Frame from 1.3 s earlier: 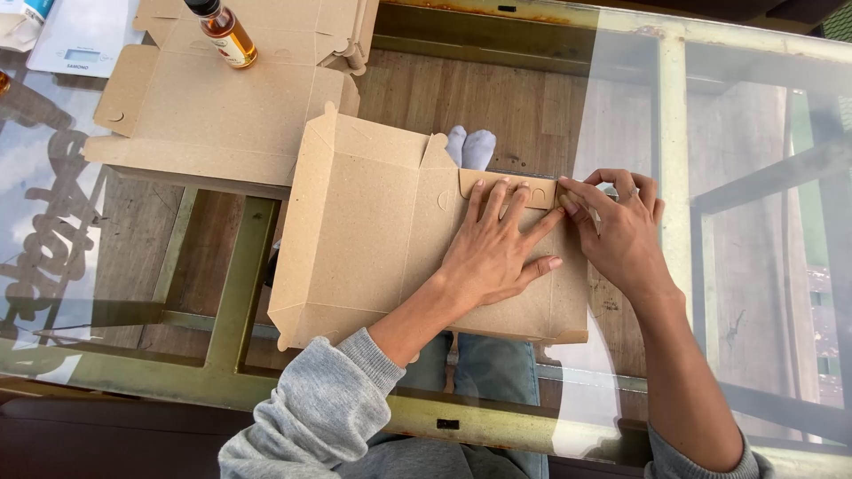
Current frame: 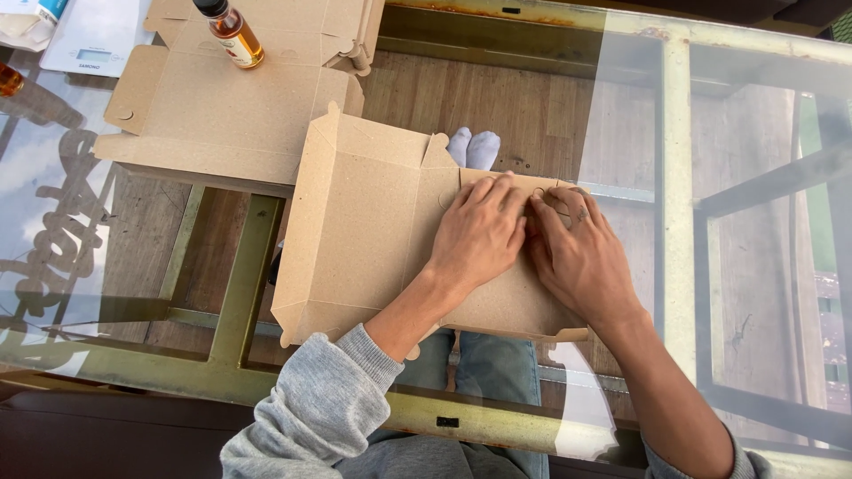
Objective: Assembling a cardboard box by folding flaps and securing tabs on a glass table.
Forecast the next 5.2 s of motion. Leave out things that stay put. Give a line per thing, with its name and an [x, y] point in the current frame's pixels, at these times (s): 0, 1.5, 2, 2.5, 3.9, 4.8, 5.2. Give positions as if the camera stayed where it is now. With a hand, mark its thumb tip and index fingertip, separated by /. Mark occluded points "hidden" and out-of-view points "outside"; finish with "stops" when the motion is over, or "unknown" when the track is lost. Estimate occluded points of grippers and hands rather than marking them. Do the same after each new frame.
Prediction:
left hand: [522, 223]/[522, 193] [504, 218]/[497, 180] [502, 219]/[503, 178] [504, 222]/[514, 181] [507, 225]/[527, 181] [506, 224]/[509, 179] [489, 199]/[501, 174]

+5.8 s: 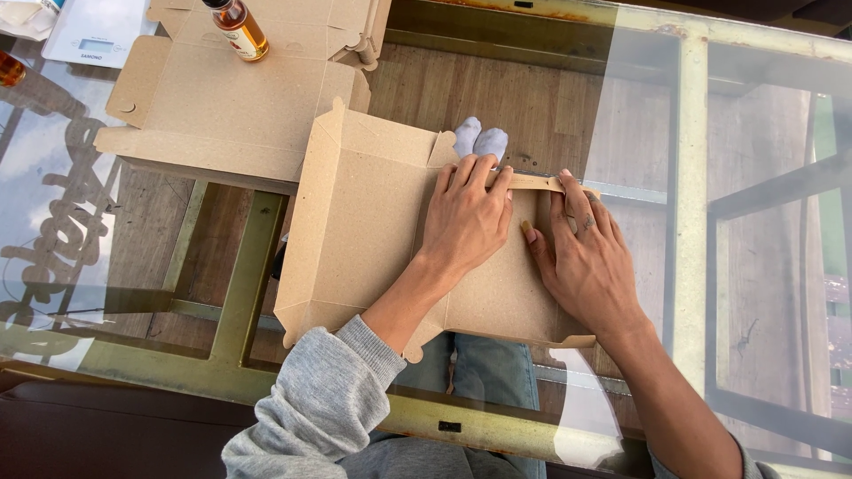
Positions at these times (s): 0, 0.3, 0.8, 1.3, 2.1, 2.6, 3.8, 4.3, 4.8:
left hand: [507, 194]/[510, 174] [511, 199]/[511, 173] [527, 210]/[526, 196] [551, 230]/[549, 184] [547, 227]/[528, 179] [514, 201]/[504, 192] [525, 212]/[517, 173] [524, 216]/[519, 180] [526, 217]/[499, 178]
right hand: [531, 228]/[553, 194] [528, 230]/[546, 202] [533, 237]/[538, 201] stops

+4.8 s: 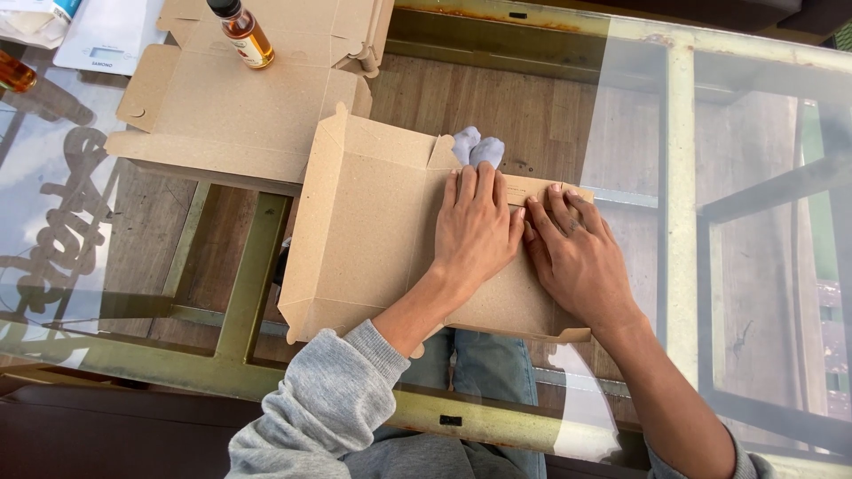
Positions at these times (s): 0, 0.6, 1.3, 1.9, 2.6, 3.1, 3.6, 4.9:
left hand: [520, 215]/[495, 178] [519, 214]/[508, 170] [520, 215]/[507, 176] [520, 215]/[510, 178] [514, 218]/[528, 171] [514, 228]/[532, 185] [516, 224]/[496, 176] [515, 228]/[535, 193]

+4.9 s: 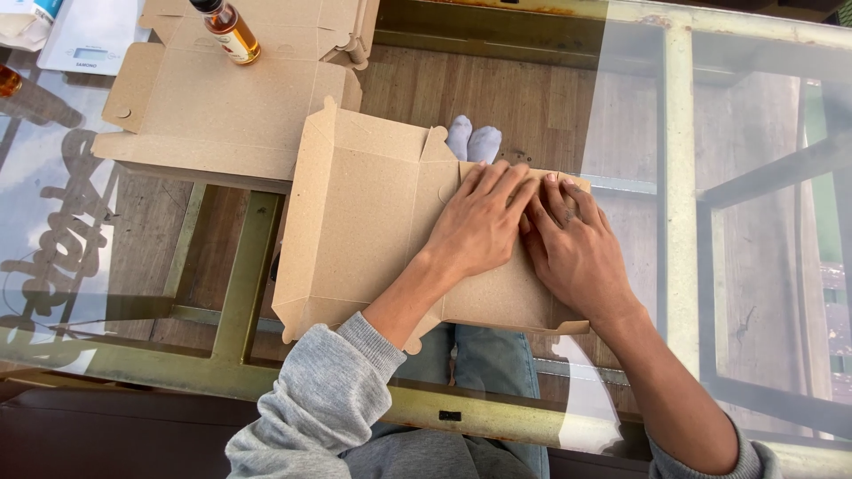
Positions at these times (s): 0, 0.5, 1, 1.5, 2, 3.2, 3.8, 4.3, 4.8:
left hand: [512, 219]/[531, 183] [513, 217]/[507, 173] [507, 221]/[522, 172] [509, 223]/[539, 177] [514, 216]/[503, 175] [501, 188]/[502, 186] [500, 188]/[501, 185] [500, 200]/[510, 187] [499, 201]/[510, 186]
right hand: [527, 225]/[527, 192] [529, 226]/[527, 192] [526, 224]/[526, 191] [528, 228]/[528, 196] [531, 218]/[527, 188] [571, 199]/[543, 174] [570, 198]/[558, 178] stops

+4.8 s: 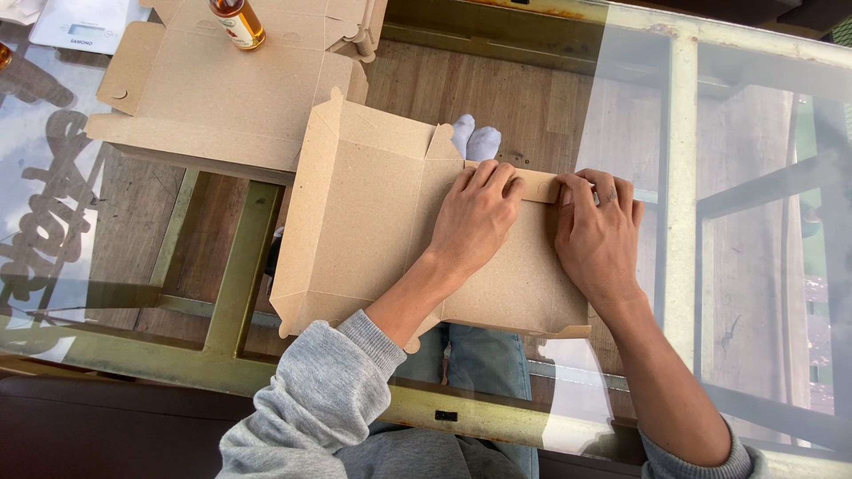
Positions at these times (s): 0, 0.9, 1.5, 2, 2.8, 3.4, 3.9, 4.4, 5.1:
left hand: [503, 202]/[515, 188] [503, 193]/[469, 172] [501, 194]/[474, 172] [503, 191]/[468, 168] [503, 192]/[480, 167] [504, 192]/[494, 170] [504, 193]/[498, 171] [500, 193]/[509, 172] [533, 213]/[529, 180]

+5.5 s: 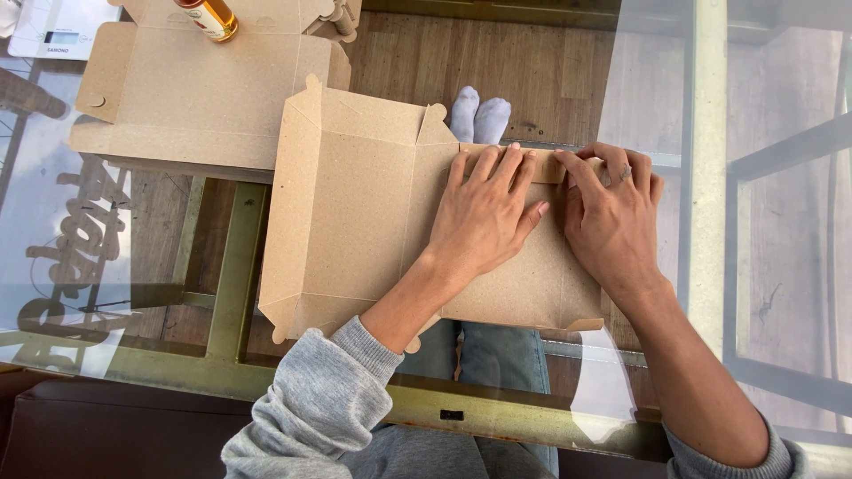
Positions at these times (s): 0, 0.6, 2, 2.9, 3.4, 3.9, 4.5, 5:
left hand: [544, 205]/[532, 160] [542, 208]/[533, 157] [542, 208]/[542, 183] [545, 210]/[544, 182] [534, 210]/[544, 189] [523, 192]/[492, 153] [491, 162]/[477, 143] [489, 164]/[465, 145]
right hand: [582, 182]/[560, 158] [581, 181]/[570, 181] [583, 180]/[569, 164] [580, 183]/[557, 157] [578, 182]/[557, 162] [580, 193]/[551, 167] [578, 198]/[561, 173] [578, 196]/[562, 175]

